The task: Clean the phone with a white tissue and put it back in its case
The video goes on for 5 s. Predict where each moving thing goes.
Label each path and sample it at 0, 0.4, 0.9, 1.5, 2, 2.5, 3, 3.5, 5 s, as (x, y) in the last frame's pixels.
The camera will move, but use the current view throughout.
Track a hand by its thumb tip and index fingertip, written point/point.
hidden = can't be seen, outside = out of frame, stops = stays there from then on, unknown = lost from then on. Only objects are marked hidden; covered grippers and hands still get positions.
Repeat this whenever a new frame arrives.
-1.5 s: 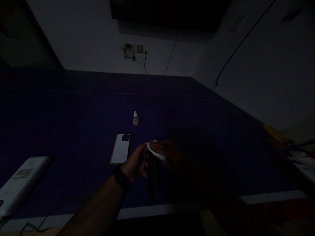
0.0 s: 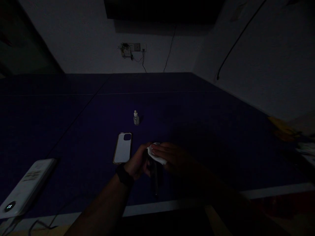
blue-gray smartphone: (155, 170) (153, 165) (153, 178) (152, 162) (153, 160) (154, 159) (154, 166) (154, 165) (153, 168)
white tissue: (156, 154) (156, 195) (153, 164) (157, 183) (156, 190) (156, 183) (157, 197) (157, 197) (159, 155)
left hand: (151, 142)/(158, 152) (151, 142)/(155, 151) (152, 143)/(153, 151) (153, 143)/(152, 148) (153, 142)/(154, 147) (153, 143)/(155, 148) (155, 145)/(156, 149) (154, 145)/(157, 150) (162, 177)/(158, 145)
right hand: (161, 165)/(149, 152) (162, 211)/(150, 198) (158, 176)/(145, 162) (164, 197)/(151, 182) (161, 189)/(150, 184) (163, 184)/(149, 183) (164, 198)/(151, 195) (165, 197)/(150, 192) (168, 156)/(150, 149)

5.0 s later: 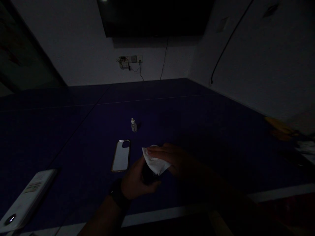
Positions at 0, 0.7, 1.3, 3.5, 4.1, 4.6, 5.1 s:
blue-gray smartphone: (150, 174) (148, 173) (157, 173) hidden (152, 175) (154, 180) (153, 183)
white tissue: (155, 161) (160, 176) (169, 158) (154, 173) (155, 173) (157, 161) (156, 167)
left hand: (159, 183)/(154, 151) (160, 190)/(160, 157) (160, 185)/(164, 153) unknown
right hand: (164, 161)/(145, 155) (169, 183)/(152, 174) (175, 165)/(162, 153) (159, 188)/(147, 173) (161, 183)/(149, 169) (163, 173)/(150, 160) (162, 179)/(151, 165)

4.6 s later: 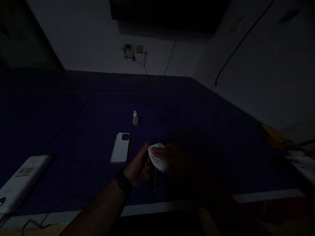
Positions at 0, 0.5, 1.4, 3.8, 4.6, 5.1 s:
blue-gray smartphone: (153, 174) (152, 177) (153, 171) hidden (153, 160) (154, 173)
white tissue: (158, 157) (157, 162) (159, 153) (153, 190) (153, 181) (160, 149)
right hand: (163, 168)/(152, 155) (162, 175)/(152, 159) (165, 163)/(154, 150) (160, 201)/(148, 188) (160, 194)/(148, 179) (166, 161)/(156, 148)

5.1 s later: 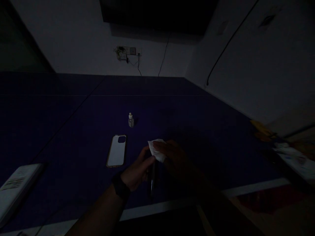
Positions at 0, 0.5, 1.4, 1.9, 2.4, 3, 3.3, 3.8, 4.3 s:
blue-gray smartphone: (152, 174) (151, 170) (152, 179) (148, 167) (148, 167) (148, 168) (153, 159) (152, 154) (150, 154)
white tissue: (157, 149) (162, 162) (167, 169) (153, 145) (152, 146) (157, 143) (165, 139) (165, 142) (164, 142)
left hand: (154, 156)/(157, 149) (164, 178)/(164, 157) (154, 177)/(159, 153) (144, 148)/(155, 151) (142, 146)/(153, 153) (149, 146)/(161, 157) (156, 152)/(152, 148) (146, 166)/(151, 147) (143, 166)/(152, 147)
right hand: (163, 161)/(152, 149) (171, 172)/(158, 157) (180, 180)/(162, 163) (157, 154)/(146, 141) (156, 153)/(145, 146) (153, 148)/(152, 147) (161, 145)/(160, 147) (162, 146)/(161, 147) (166, 146)/(159, 141)

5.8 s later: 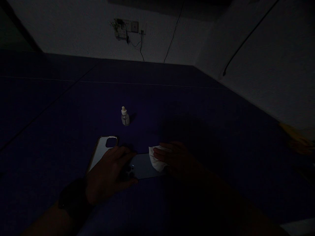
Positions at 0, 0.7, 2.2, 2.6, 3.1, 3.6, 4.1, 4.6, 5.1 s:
right hand: (168, 165)/(153, 156) (168, 168)/(153, 159) (166, 172)/(151, 161) (166, 172)/(151, 162) (166, 169)/(152, 160) (167, 168)/(151, 159) (166, 170)/(151, 162) (169, 166)/(154, 159) (168, 167)/(152, 159)

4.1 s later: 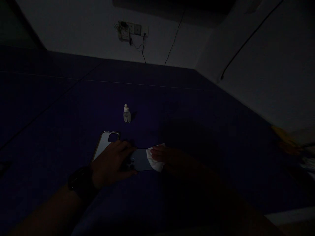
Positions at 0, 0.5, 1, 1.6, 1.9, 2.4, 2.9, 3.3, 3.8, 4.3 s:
white tissue: (156, 158) (161, 155) (158, 155) (156, 160) (154, 157) (159, 159) (164, 158) (164, 166) (162, 168) (157, 165)
right hand: (164, 165)/(150, 157) (167, 162)/(153, 154) (166, 162)/(152, 154) (164, 165)/(150, 158) (164, 165)/(150, 157) (165, 166)/(152, 158) (171, 164)/(157, 157) (170, 177)/(155, 168) (170, 175)/(153, 166) (167, 172)/(153, 164)

